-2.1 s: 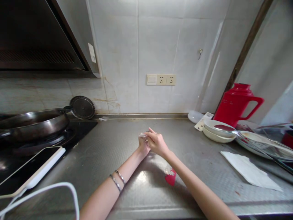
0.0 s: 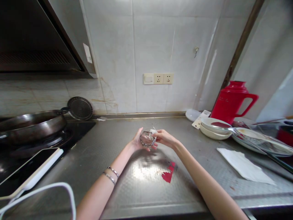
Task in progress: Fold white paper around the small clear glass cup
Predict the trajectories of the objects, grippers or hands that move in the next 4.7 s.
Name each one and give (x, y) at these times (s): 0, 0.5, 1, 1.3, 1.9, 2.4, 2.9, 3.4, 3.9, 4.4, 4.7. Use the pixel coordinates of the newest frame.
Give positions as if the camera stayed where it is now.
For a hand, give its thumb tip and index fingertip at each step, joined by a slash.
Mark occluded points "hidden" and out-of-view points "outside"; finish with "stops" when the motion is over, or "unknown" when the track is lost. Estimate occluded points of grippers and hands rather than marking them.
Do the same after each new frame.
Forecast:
small clear glass cup: (147, 139) (151, 134) (152, 134) (152, 134) (148, 132) (146, 137) stops
small folded white paper: (154, 132) (159, 127) (159, 127) (158, 127) (157, 124) (146, 132) (146, 132) (147, 131) (148, 132) (152, 127) (147, 131)
left hand: (144, 127)/(156, 139) (148, 127)/(145, 124) (156, 146)/(150, 125) (158, 143)/(150, 126) (154, 140)/(148, 127) (151, 145)/(147, 130) stops
right hand: (151, 136)/(153, 138) (154, 131)/(155, 131) (155, 131)/(155, 131) (154, 131)/(155, 132) (157, 124)/(155, 128) (149, 135)/(143, 132) (150, 136)/(144, 132) (151, 135)/(145, 131) (152, 134)/(146, 132) (155, 130)/(150, 131) (151, 134)/(146, 131)

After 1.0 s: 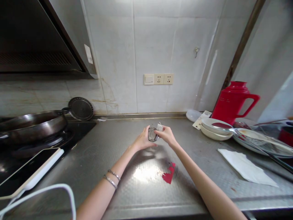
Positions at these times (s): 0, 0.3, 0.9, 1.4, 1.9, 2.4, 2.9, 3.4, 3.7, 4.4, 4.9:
small clear glass cup: (152, 134) (153, 135) (149, 132) (147, 138) stops
small folded white paper: (160, 127) (158, 128) (157, 124) (146, 132) (146, 133) (147, 132) (148, 132) (152, 128) (148, 132) (153, 127) (148, 132)
left hand: (157, 147)/(150, 125) (158, 144)/(150, 126) (154, 140)/(148, 128) (152, 145)/(147, 130) stops
right hand: (156, 132)/(156, 132) (154, 132)/(156, 133) (157, 125)/(155, 128) (150, 135)/(144, 133) (151, 136)/(144, 132) (152, 135)/(145, 132) (152, 135)/(146, 132) (155, 130)/(151, 132) (152, 134)/(146, 132) (155, 129)/(152, 133) (152, 135)/(146, 131)

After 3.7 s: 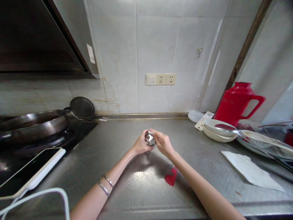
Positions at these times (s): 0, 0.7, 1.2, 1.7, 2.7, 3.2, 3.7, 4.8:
small folded white paper: (150, 133) (156, 127) (151, 132) (148, 135) (146, 136) (158, 128) (152, 132) (152, 133)
left hand: (154, 148)/(151, 132) (155, 148)/(151, 132) (156, 147)/(151, 131) (155, 144)/(149, 131) (153, 142)/(147, 130) (154, 145)/(149, 131) (154, 142)/(151, 132) (156, 143)/(151, 133)
right hand: (154, 135)/(148, 132) (158, 130)/(155, 134) (155, 136)/(148, 132) (154, 139)/(146, 136) (152, 139)/(144, 135) (162, 127)/(160, 134) (154, 134)/(149, 135) (154, 135)/(149, 135)

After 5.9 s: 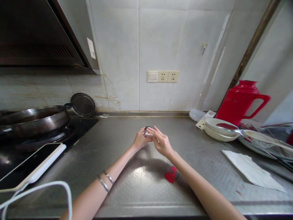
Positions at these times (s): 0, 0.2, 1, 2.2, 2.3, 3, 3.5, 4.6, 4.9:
small folded white paper: (148, 134) (152, 133) (147, 133) (145, 135) (147, 134) (151, 125) (155, 125) (151, 128) (145, 131)
left hand: (154, 138)/(151, 132) (154, 138)/(151, 130) (153, 137)/(150, 129) (152, 136)/(149, 130) (151, 135)/(148, 130) (151, 131)/(153, 135) (153, 142)/(147, 124) (155, 143)/(151, 129) (154, 142)/(152, 130)
right hand: (153, 137)/(145, 133) (156, 134)/(149, 130) (152, 137)/(145, 132) (151, 139)/(143, 134) (152, 137)/(145, 133) (148, 139)/(149, 125) (149, 135)/(150, 125) (154, 131)/(148, 127) (151, 136)/(143, 131)

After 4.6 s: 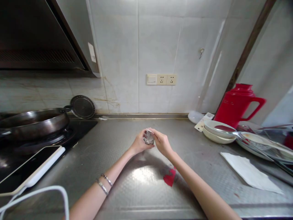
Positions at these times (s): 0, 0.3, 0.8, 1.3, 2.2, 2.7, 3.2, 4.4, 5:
small folded white paper: (150, 130) (144, 134) (145, 132) (145, 133) (155, 127) (150, 132) (155, 127) (148, 132) (146, 134)
right hand: (153, 134)/(147, 130) (150, 139)/(142, 133) (151, 138)/(143, 132) (149, 137)/(143, 133) (158, 128)/(154, 127) (152, 136)/(148, 132) (156, 129)/(153, 127) (152, 136)/(145, 131) (151, 136)/(145, 131)

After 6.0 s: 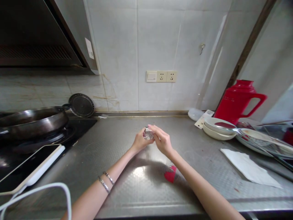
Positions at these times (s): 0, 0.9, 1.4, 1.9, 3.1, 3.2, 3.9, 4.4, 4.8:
small folded white paper: (149, 129) (148, 129) (152, 124) (151, 125) (151, 126) (152, 125) (143, 131) (147, 129) (153, 125)
left hand: (154, 139)/(151, 133) (153, 137)/(149, 131) (154, 135)/(152, 129) (151, 133)/(147, 125) (155, 143)/(149, 129) (155, 143)/(149, 129) (155, 142)/(155, 135) unknown
right hand: (154, 133)/(147, 128) (153, 133)/(147, 129) (154, 131)/(149, 124) (147, 141)/(148, 124) (152, 130)/(149, 126) (154, 128)/(149, 126) (147, 136)/(141, 134) (152, 131)/(147, 130) (156, 126)/(153, 126)

